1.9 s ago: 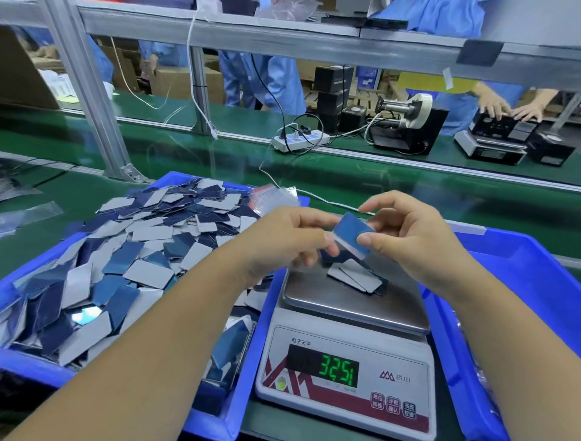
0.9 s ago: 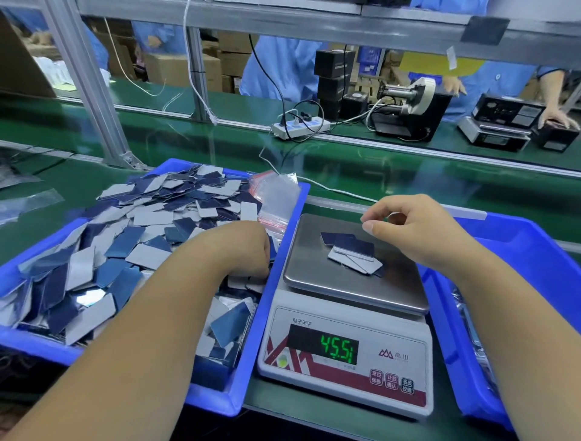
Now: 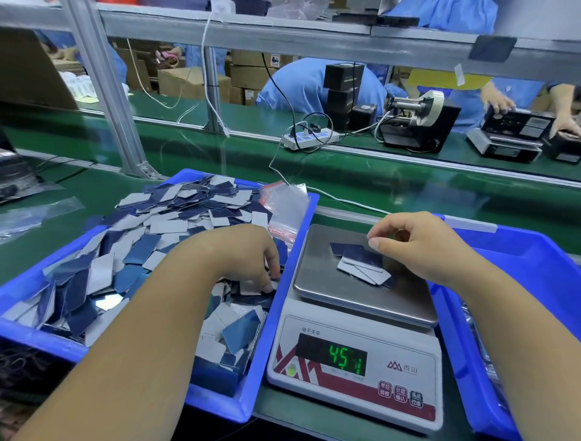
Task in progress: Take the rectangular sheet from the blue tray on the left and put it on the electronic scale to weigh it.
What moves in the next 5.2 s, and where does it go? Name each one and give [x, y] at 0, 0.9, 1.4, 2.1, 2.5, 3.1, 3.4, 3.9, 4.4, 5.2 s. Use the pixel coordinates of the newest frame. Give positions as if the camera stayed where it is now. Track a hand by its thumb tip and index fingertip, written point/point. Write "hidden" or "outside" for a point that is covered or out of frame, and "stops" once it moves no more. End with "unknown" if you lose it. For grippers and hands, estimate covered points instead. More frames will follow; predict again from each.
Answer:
stack of blue and white rectangular sheets: [360, 262] [360, 262] [360, 262] [364, 259] [360, 260] [359, 257] [362, 257] [359, 246] [364, 246] [354, 244]
left hand: [272, 288]/[275, 279] [336, 228]/[322, 236] [339, 221]/[340, 220] [363, 264]/[347, 243] [359, 271]/[352, 250] [357, 271]/[364, 243] [360, 271]/[361, 252] [348, 252]/[361, 236] [349, 251]/[374, 221] [348, 245]/[362, 226]
right hand: [369, 239]/[365, 238] [371, 232]/[369, 235] [368, 244]/[374, 239] [363, 278]/[380, 254] [362, 280]/[374, 261] [359, 277]/[363, 254] [362, 276]/[364, 257] [350, 264]/[363, 244] [360, 256]/[361, 238] [361, 240]/[363, 238]

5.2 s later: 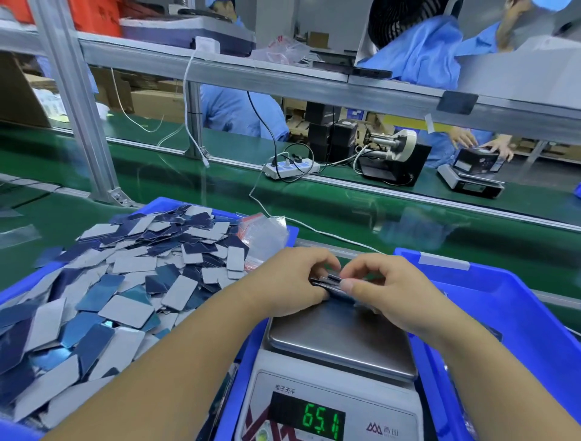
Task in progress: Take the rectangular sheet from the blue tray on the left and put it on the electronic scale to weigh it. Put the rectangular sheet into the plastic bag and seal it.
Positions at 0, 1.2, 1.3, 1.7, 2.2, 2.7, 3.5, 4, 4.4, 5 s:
stack of blue and white rectangular sheets: [332, 287] [342, 283] [349, 286] [342, 282] [338, 291] [350, 255] [353, 255] [351, 266] [346, 289] [351, 258]
small clear zip plastic bag: hidden hidden hidden hidden [266, 239] [327, 220] [319, 228] [309, 244] [307, 243] [304, 235]
left hand: [326, 287]/[341, 267] [335, 292]/[352, 239] [338, 297]/[362, 240] [292, 245]/[307, 229] [243, 248]/[249, 254] [317, 240]/[315, 244] [336, 273]/[345, 268] [321, 235]/[321, 246] [323, 261]/[327, 257] [332, 237]/[325, 245]
right hand: [340, 283]/[341, 282] [339, 286]/[334, 282] [337, 292]/[326, 282] [341, 285]/[332, 282] [337, 293]/[330, 288] [347, 261]/[349, 251] [357, 263]/[349, 248] [351, 273]/[348, 264] [347, 293]/[340, 289] [346, 267]/[344, 255]

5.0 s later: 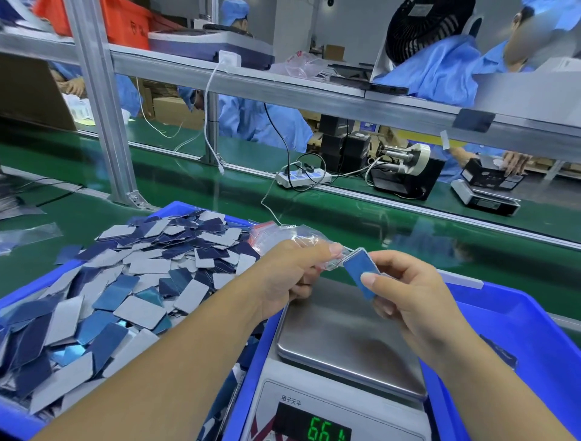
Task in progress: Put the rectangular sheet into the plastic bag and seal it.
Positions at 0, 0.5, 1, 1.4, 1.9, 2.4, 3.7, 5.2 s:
stack of blue and white rectangular sheets: [362, 271] [360, 269] [361, 271] [353, 271] [347, 266] [349, 260] [341, 256] [345, 288]
small clear zip plastic bag: [316, 246] [323, 242] [330, 249] [335, 253] [334, 253] [342, 248] [341, 248] [353, 276]
left hand: [344, 249]/[336, 257] [338, 242]/[341, 253] [351, 260]/[355, 260] [355, 274]/[356, 271] [354, 270]/[353, 262] [358, 251]/[352, 252] [364, 263]/[355, 243] [357, 284]/[358, 254]
right hand: [357, 280]/[355, 267] [360, 276]/[355, 266] [357, 276]/[354, 264] [352, 280]/[360, 261] [356, 275]/[363, 268] [362, 269]/[370, 259] [360, 269]/[361, 259] [359, 272]/[366, 255]

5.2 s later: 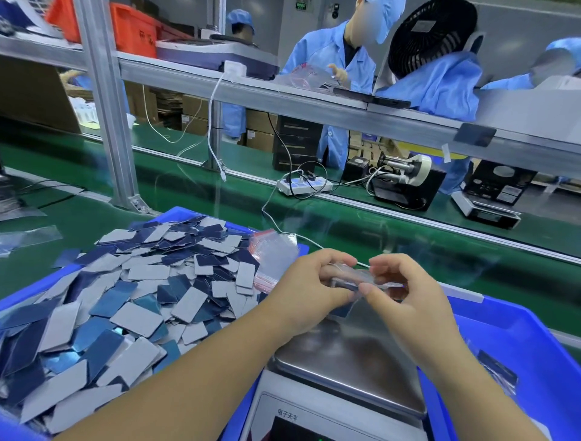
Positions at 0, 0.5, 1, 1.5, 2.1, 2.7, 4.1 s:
stack of blue and white rectangular sheets: [344, 300] [349, 305] [342, 304] [348, 310] [350, 315] [348, 315] [372, 335]
small clear zip plastic bag: [352, 287] [349, 296] [340, 295] [346, 301] [347, 307] [346, 306] [362, 331]
left hand: [357, 296]/[358, 265] [347, 279]/[340, 277] [340, 276]/[338, 277] [351, 281]/[348, 282] [354, 285]/[350, 290] [353, 286]/[351, 289] [337, 275]/[345, 277]
right hand: [359, 284]/[366, 267] [370, 280]/[379, 271] [360, 283]/[368, 278] [359, 283]/[364, 277] [356, 287]/[362, 277] [358, 287]/[369, 282] [359, 300]/[362, 304]

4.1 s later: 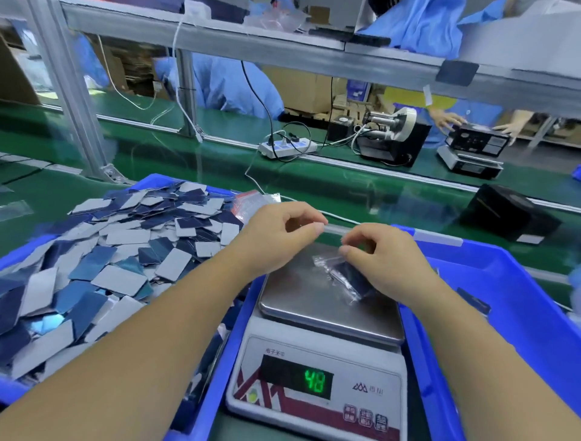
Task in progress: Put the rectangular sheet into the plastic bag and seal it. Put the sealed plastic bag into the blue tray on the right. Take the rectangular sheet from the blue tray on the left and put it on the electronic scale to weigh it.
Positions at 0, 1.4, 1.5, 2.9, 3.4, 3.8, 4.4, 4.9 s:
stack of blue and white rectangular sheets: [354, 278] [368, 271] [398, 265] hidden hidden hidden hidden hidden
small clear zip plastic bag: [345, 275] [359, 271] [389, 264] hidden hidden hidden hidden hidden
bunch of blue and white rectangular sheets: hidden hidden hidden hidden [187, 262] [189, 257] [209, 247] [261, 212]
left hand: [319, 224]/[326, 225] [305, 215]/[309, 235] [303, 215]/[307, 234] [174, 164]/[191, 190] [149, 151]/[164, 176] [148, 152]/[165, 178] [149, 152]/[165, 179] [206, 199]/[217, 202]
right hand: [341, 247]/[344, 250] [364, 278]/[364, 267] [392, 270]/[395, 263] [200, 258]/[215, 265] [162, 263]/[188, 257] [159, 243]/[185, 247] [211, 249]/[217, 226] [272, 213]/[271, 197]

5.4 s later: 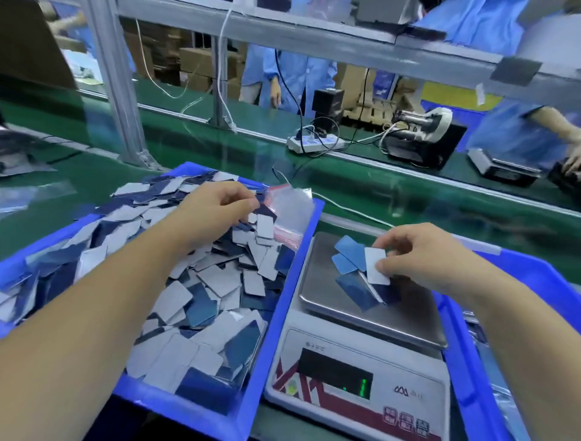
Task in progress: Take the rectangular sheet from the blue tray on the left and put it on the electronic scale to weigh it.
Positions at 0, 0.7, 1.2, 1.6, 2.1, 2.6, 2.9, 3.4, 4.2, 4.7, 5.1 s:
bunch of blue and white rectangular sheets: [364, 271] [366, 276] [366, 276] [366, 276] [366, 278] [369, 275] [365, 281] [364, 278] [371, 265] [369, 256] [364, 258]
left hand: [255, 200]/[258, 207] [271, 264]/[267, 263] [263, 291]/[264, 284] [271, 286]/[267, 276] [361, 257]/[364, 257] [360, 266]/[365, 249] [349, 238]/[358, 228] [380, 302]/[359, 259] [358, 258]/[367, 241] [346, 244]/[375, 227] [346, 244]/[358, 226]
right hand: [377, 266]/[371, 254] [386, 251]/[388, 244] [384, 255]/[384, 254] [385, 254]/[387, 258] [369, 272]/[385, 266] [387, 265]/[395, 265] [376, 266]/[380, 266] [369, 284]/[389, 271] [370, 277]/[381, 267] [366, 256]/[373, 253] [367, 255]/[369, 250]

